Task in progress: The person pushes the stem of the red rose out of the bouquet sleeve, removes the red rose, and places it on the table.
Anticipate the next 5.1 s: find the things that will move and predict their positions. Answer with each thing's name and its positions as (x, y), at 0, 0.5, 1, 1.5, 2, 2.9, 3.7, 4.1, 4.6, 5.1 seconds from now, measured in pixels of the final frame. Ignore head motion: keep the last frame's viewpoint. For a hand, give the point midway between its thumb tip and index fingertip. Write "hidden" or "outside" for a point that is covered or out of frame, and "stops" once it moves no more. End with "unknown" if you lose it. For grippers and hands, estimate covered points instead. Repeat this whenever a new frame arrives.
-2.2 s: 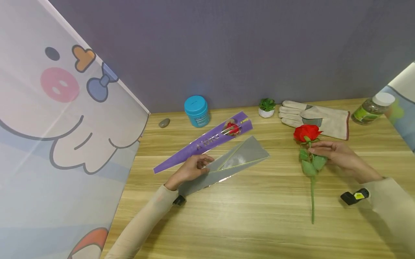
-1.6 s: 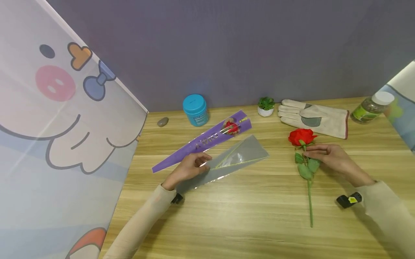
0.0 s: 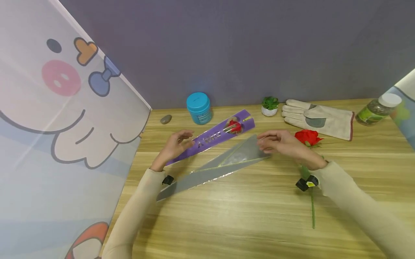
purple bouquet sleeve: (211, 138) (211, 138) (211, 137) (211, 139) (212, 137) (222, 133) (233, 133) (236, 135) (244, 132) (258, 121)
small red rose with thin stem: (233, 127) (234, 127) (234, 127) (232, 127) (235, 125) (243, 107) (251, 104) (253, 103) (262, 101) (281, 88)
left hand: (192, 138) (194, 141) (196, 140) (197, 142) (198, 140) (211, 138) (221, 142) (223, 146) (226, 154) (230, 167)
right hand: (261, 141) (231, 142) (224, 143) (222, 145) (221, 145) (235, 133) (243, 132) (246, 131) (254, 126) (270, 116)

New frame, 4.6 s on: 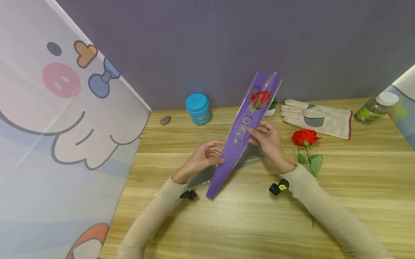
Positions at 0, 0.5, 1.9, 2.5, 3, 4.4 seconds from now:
purple bouquet sleeve: (243, 132) (256, 121) (273, 117) (271, 119) (272, 121) (277, 118)
small red rose with thin stem: (260, 101) (279, 88) (301, 86) (296, 88) (298, 91) (307, 85)
left hand: (225, 154) (229, 167) (229, 170) (229, 170) (230, 168) (233, 170)
right hand: (252, 126) (268, 115) (285, 114) (280, 119) (276, 122) (282, 117)

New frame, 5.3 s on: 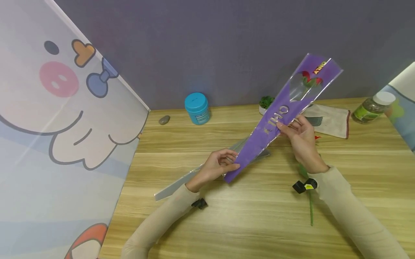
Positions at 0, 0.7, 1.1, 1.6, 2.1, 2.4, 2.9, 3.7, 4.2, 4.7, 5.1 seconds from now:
purple bouquet sleeve: (279, 117) (274, 119) (274, 120) (270, 121) (266, 121) (262, 122) (260, 126) (260, 129) (267, 125) (276, 120) (270, 122)
small red rose with thin stem: (309, 84) (303, 86) (301, 85) (296, 86) (288, 81) (283, 79) (280, 79) (281, 81) (293, 73) (309, 59) (301, 60)
right hand: (284, 118) (281, 120) (279, 123) (277, 126) (268, 130) (262, 134) (260, 137) (260, 142) (267, 135) (277, 128) (272, 131)

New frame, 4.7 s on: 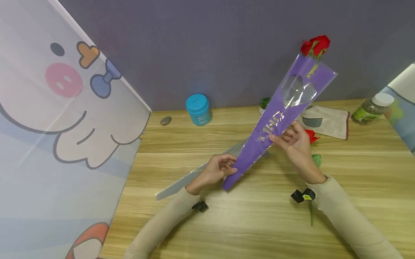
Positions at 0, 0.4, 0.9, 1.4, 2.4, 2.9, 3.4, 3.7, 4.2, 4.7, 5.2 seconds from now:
purple bouquet sleeve: (276, 120) (270, 122) (266, 124) (266, 124) (263, 129) (260, 130) (258, 132) (257, 132) (259, 133) (259, 132) (251, 142)
small red rose with thin stem: (308, 61) (301, 62) (293, 63) (291, 64) (286, 71) (284, 73) (287, 82) (288, 82) (289, 78) (292, 74) (274, 82)
left hand: (239, 168) (245, 161) (247, 159) (247, 159) (248, 160) (248, 160) (249, 161) (249, 161) (248, 163) (244, 164) (243, 141)
right hand: (277, 129) (272, 131) (268, 133) (266, 134) (264, 136) (261, 139) (257, 146) (256, 147) (258, 145) (259, 143) (253, 151)

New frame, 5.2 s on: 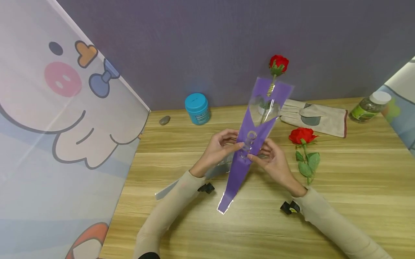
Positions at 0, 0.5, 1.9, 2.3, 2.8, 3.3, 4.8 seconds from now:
purple bouquet sleeve: (251, 140) (243, 151) (240, 166) (240, 168) (240, 166) (235, 163) (214, 169)
small red rose with thin stem: (274, 81) (258, 93) (268, 110) (269, 111) (275, 110) (282, 107) (355, 87)
left hand: (243, 140) (247, 133) (252, 148) (252, 149) (245, 144) (237, 141) (219, 144)
right hand: (253, 150) (246, 161) (273, 109) (271, 109) (276, 109) (284, 106) (387, 69)

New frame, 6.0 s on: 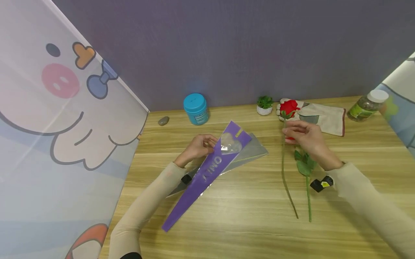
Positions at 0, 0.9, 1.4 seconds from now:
small red rose with thin stem: (283, 153) (276, 170) (277, 173)
right hand: (288, 126) (274, 142) (274, 146)

